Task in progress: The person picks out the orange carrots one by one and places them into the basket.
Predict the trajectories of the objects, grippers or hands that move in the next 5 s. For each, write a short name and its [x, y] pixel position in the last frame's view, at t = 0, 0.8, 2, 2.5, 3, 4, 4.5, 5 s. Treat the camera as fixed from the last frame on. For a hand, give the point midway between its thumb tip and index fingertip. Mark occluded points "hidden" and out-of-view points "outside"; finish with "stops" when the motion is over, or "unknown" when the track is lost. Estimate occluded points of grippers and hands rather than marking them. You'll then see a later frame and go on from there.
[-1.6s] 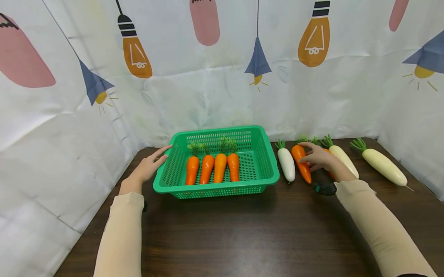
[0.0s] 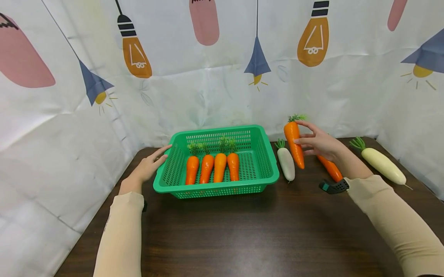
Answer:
orange carrot: [294, 144] [268, 136] [245, 138] [240, 145] [238, 149] [243, 160] [241, 163] [240, 165]
right hand: [291, 130] [263, 121] [238, 125] [230, 132] [229, 137] [231, 151] [232, 155] [232, 159]

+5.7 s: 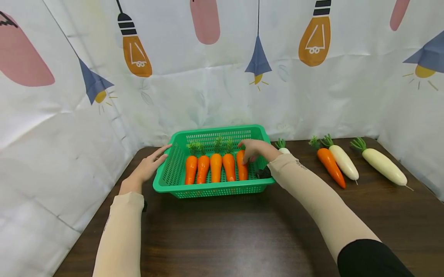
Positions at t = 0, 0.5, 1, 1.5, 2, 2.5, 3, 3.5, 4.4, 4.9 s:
right hand: [233, 155] [231, 145] [232, 140] [246, 137] [268, 137] [292, 141] [312, 149] [320, 153] [316, 157] [314, 159]

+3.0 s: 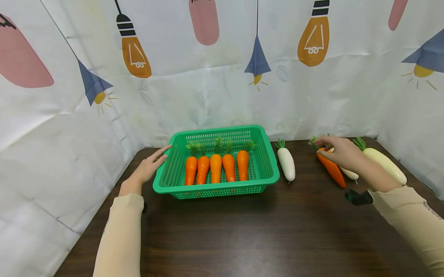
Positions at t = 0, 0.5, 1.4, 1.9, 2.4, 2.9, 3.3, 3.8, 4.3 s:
orange carrot: [331, 167] [331, 167] [329, 168] [328, 169] [328, 167] [325, 157] [320, 150] [308, 145] [287, 141]
right hand: [312, 149] [320, 153] [316, 157] [314, 159] [315, 156] [313, 144] [306, 137] [291, 131] [273, 126]

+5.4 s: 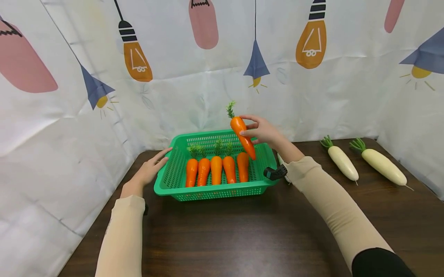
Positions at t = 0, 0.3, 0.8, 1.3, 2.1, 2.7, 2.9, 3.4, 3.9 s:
orange carrot: [243, 136] [235, 138] [228, 139] [225, 147] [228, 157] [226, 158] [227, 160] [224, 162] [222, 163]
right hand: [234, 124] [224, 126] [218, 126] [213, 134] [215, 146] [215, 147] [215, 149] stops

